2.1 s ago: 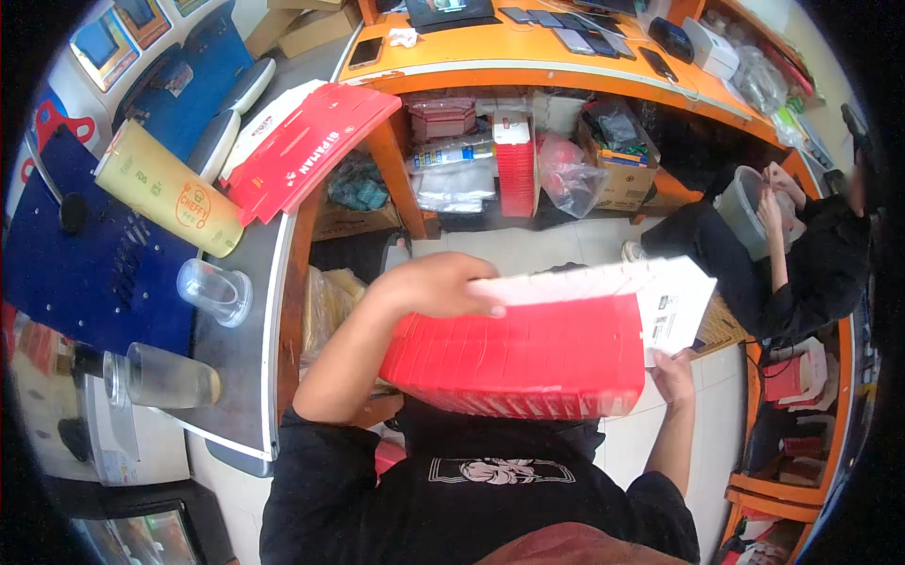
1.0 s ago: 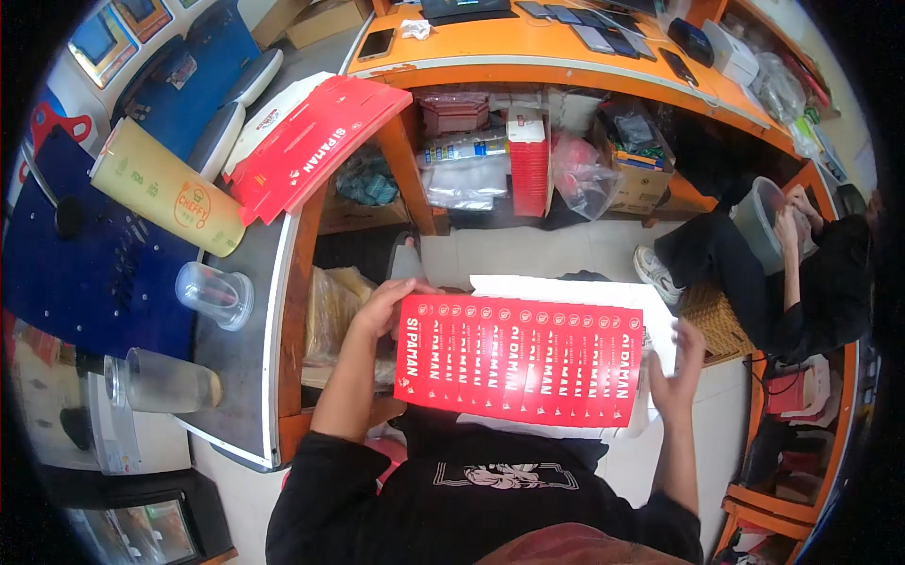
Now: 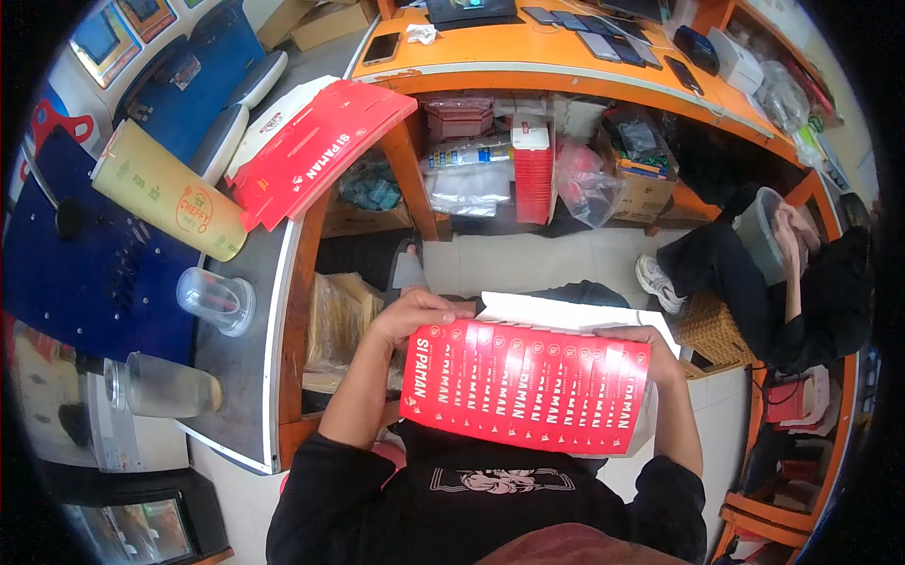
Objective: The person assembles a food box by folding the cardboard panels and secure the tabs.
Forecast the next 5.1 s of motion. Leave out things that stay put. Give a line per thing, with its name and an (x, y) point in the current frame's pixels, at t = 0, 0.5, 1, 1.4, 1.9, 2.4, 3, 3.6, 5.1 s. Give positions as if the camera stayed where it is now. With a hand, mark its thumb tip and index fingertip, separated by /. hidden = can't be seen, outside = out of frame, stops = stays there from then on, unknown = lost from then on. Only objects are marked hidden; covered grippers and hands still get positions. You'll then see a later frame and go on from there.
stack of nested red food boxes: (526, 383) (526, 375) (526, 376) (523, 373) (529, 375) (525, 374) (525, 375) (524, 375) (505, 401)
red and white cardboard box blank: (322, 144) (322, 144) (322, 144) (322, 144) (322, 144) (322, 144) (322, 144) (315, 137) (581, 230)
left hand: (452, 317)/(463, 316) (431, 315)/(445, 305) (431, 308)/(444, 309) (435, 303)/(442, 301) (641, 349)/(614, 332) (641, 327)/(601, 341) (410, 148)/(381, 136) (342, 156)/(329, 153) (502, 265)/(449, 186)
right hand: (610, 353)/(599, 333) (659, 405)/(630, 385) (602, 427)/(599, 420) (605, 439)/(606, 427) (610, 464)/(601, 440) (662, 337)/(647, 336) (585, 368)/(603, 328) (575, 375)/(592, 329) (676, 316)/(706, 271)

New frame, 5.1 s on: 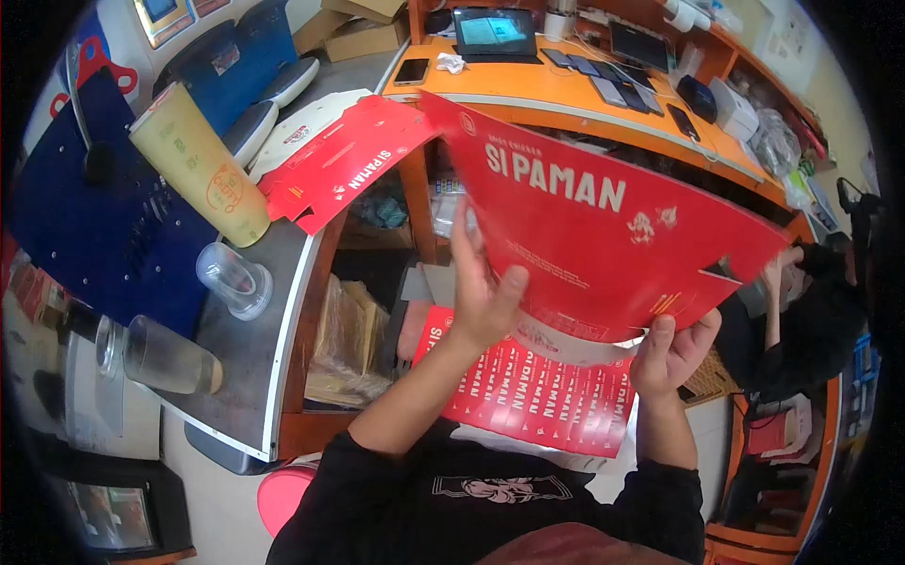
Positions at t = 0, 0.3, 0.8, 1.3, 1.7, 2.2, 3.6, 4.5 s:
red and white cardboard box blank: (594, 240) (654, 255) (623, 279) (668, 273) (649, 247) (617, 295) (596, 309) (608, 237)
left hand: (527, 266)/(482, 200) (610, 307)/(617, 271) (580, 247)/(520, 176) (630, 223)/(624, 203) (569, 204)/(558, 156) (604, 381)/(613, 369) (595, 400)/(598, 388) (605, 238)/(611, 216)
right hand: (667, 317)/(692, 282) (712, 287)/(729, 260) (677, 329)/(667, 296) (741, 273)/(810, 230) (749, 285)/(745, 232) (746, 321)/(752, 263) (615, 368)/(632, 297) (568, 363)/(583, 346)

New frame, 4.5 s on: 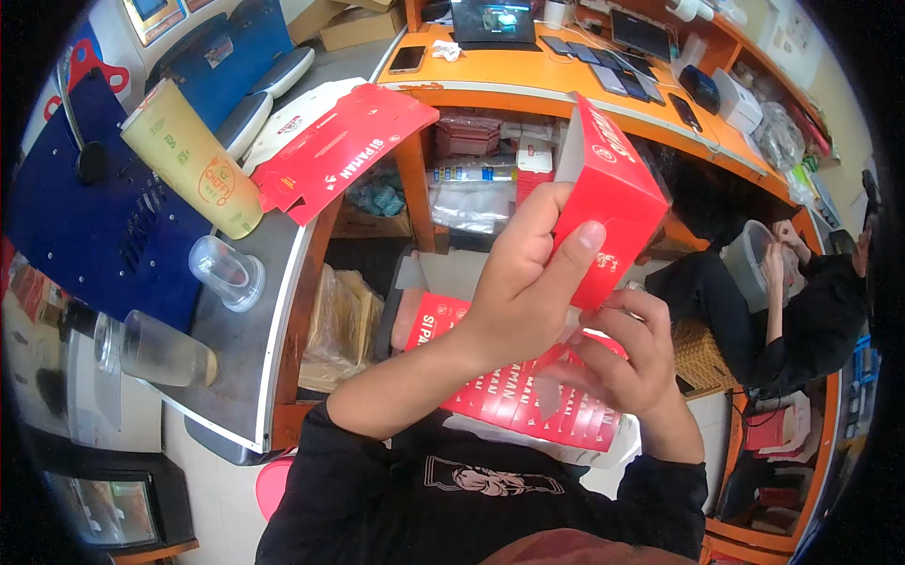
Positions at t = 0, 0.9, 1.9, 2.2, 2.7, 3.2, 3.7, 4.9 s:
red and white cardboard box blank: (601, 226) (581, 252) (623, 270) (602, 318) (535, 388) (525, 399) (518, 384) (508, 321)
left hand: (597, 227)/(605, 203) (596, 339)/(612, 301) (596, 236)/(623, 239) (587, 436)/(599, 389) (546, 449)/(552, 438) (534, 451)/(551, 439) (547, 459)/(560, 443) (532, 338)/(535, 300)
right hand: (560, 356)/(575, 339) (583, 355)/(596, 363) (670, 277)/(625, 227) (623, 275)/(575, 272) (584, 384)/(572, 327) (579, 441)/(578, 421) (592, 431)/(579, 423) (532, 400)/(553, 365)

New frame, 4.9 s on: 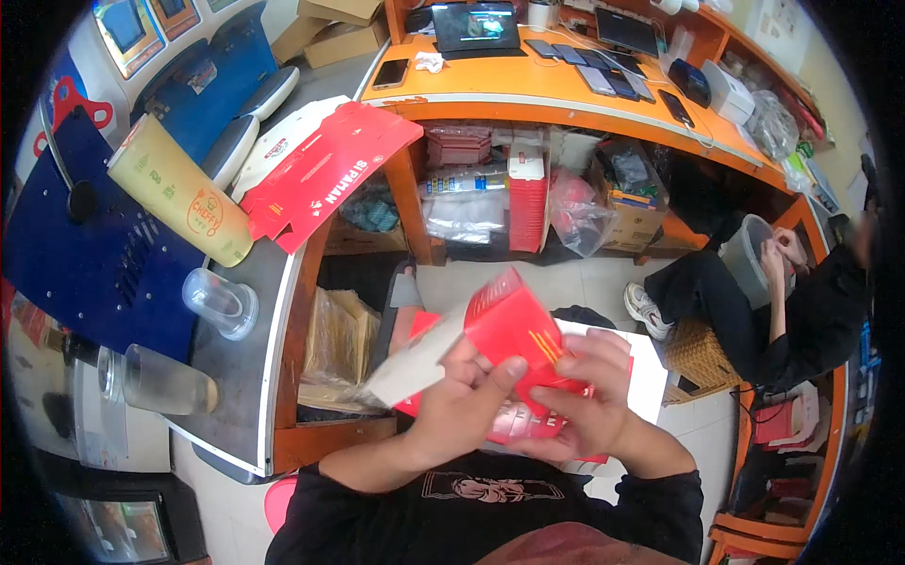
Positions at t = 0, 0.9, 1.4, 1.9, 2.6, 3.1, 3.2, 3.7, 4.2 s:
red and white cardboard box blank: (495, 346) (566, 371) (565, 367) (616, 315) (658, 397) (625, 417) (621, 418) (614, 410) (610, 416)
left hand: (518, 363)/(522, 322) (509, 335)/(511, 307) (516, 338)/(515, 293) (565, 284)/(552, 271) (634, 379)/(620, 371) (620, 370)/(606, 363) (619, 372)/(604, 364) (620, 358)/(595, 357) (611, 371)/(598, 360)
right hand: (524, 421)/(541, 389) (625, 370)/(640, 342) (618, 384)/(630, 337) (606, 410)/(602, 401) (625, 452)/(625, 444) (586, 465)/(584, 456) (583, 466)/(580, 456) (585, 463)/(578, 451) (578, 464)/(567, 458)

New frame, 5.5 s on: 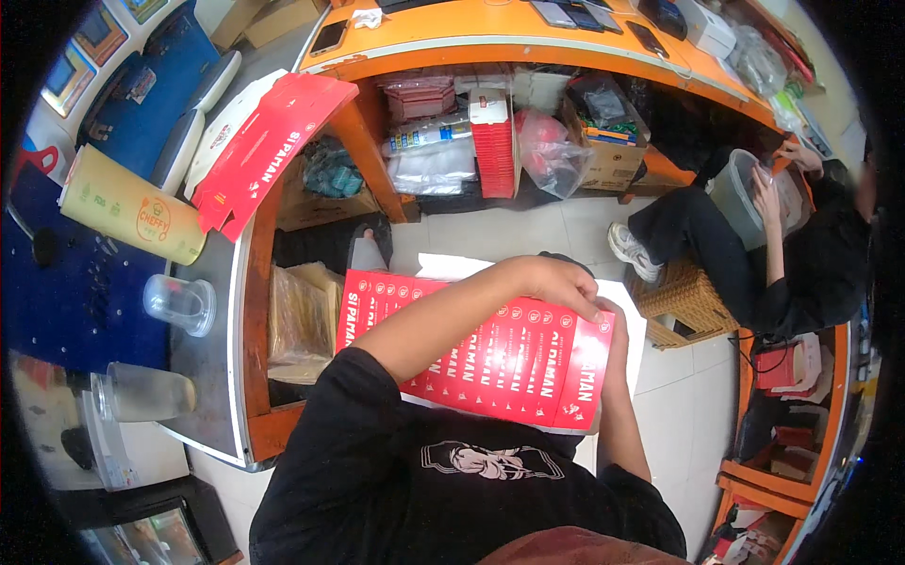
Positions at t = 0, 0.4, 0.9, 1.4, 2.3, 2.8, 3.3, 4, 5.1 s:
stack of nested red food boxes: (474, 353) (477, 353) (464, 339) (460, 342) (460, 327) (453, 323) (485, 320) (494, 316) (478, 315)
red and white cardboard box blank: (587, 367) (582, 370) (583, 363) (589, 356) (579, 330) (570, 317) (569, 306) (569, 305) (554, 311)
left hand: (600, 321)/(571, 313) (602, 307)/(574, 314) (563, 390)/(576, 350) (546, 420)/(559, 406) (552, 401)/(560, 390) (553, 391)/(562, 375) (540, 375)/(555, 340) (535, 368)/(543, 362) (519, 331)/(527, 239)
right hand: (597, 317)/(592, 305) (584, 328)/(594, 313) (604, 350)/(624, 322) (566, 421)/(572, 404) (566, 399)/(574, 390) (567, 388)/(575, 387) (570, 374)/(574, 362) (567, 367)/(573, 358) (548, 381)/(551, 364)

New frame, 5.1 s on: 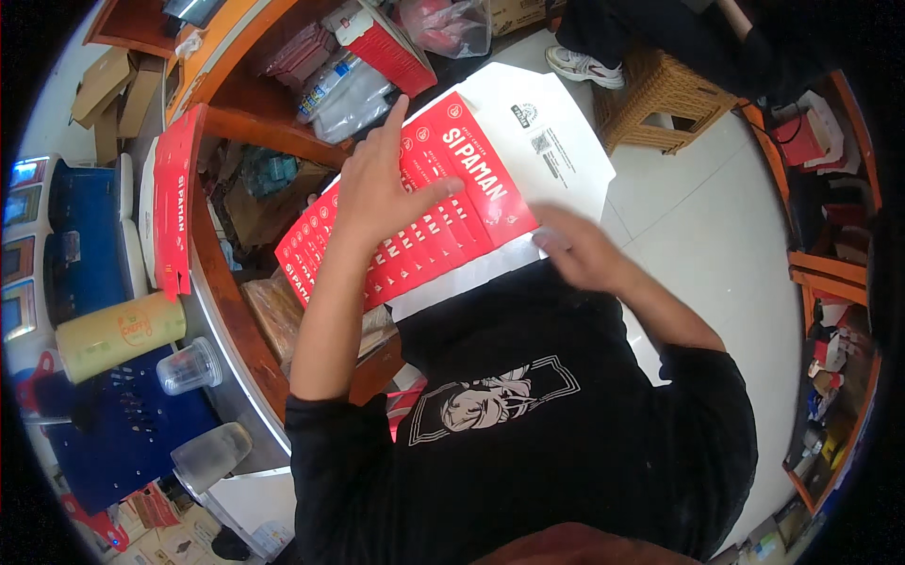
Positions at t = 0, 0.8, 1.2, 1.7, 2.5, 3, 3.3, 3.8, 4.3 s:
stack of nested red food boxes: (410, 212) (407, 254) (410, 251) (393, 258) (403, 254) (307, 332) stops
red and white cardboard box blank: (484, 162) (521, 232) (526, 226) (540, 196) (544, 194) (506, 240) stops
red and white cardboard box blank: (171, 201) (171, 201) (171, 201) (171, 201) (165, 200) (50, 229) (179, 206) (334, 7) outside
left hand: (465, 203)/(416, 110) (506, 199)/(473, 165) (310, 208)/(296, 210) (263, 206)/(259, 221) (182, 187)/(187, 192) (37, 277)/(44, 271) (91, 284)/(104, 269) (273, 148)/(251, 74) (353, 77)/(259, 46)
right hand: (532, 239)/(525, 219) (533, 109)/(485, 150) (549, 140)/(506, 151) (558, 105)/(518, 135) (551, 102)/(511, 138) (536, 72)/(523, 56) (362, 187)/(300, 141) (576, 21)/outside (628, 48)/outside

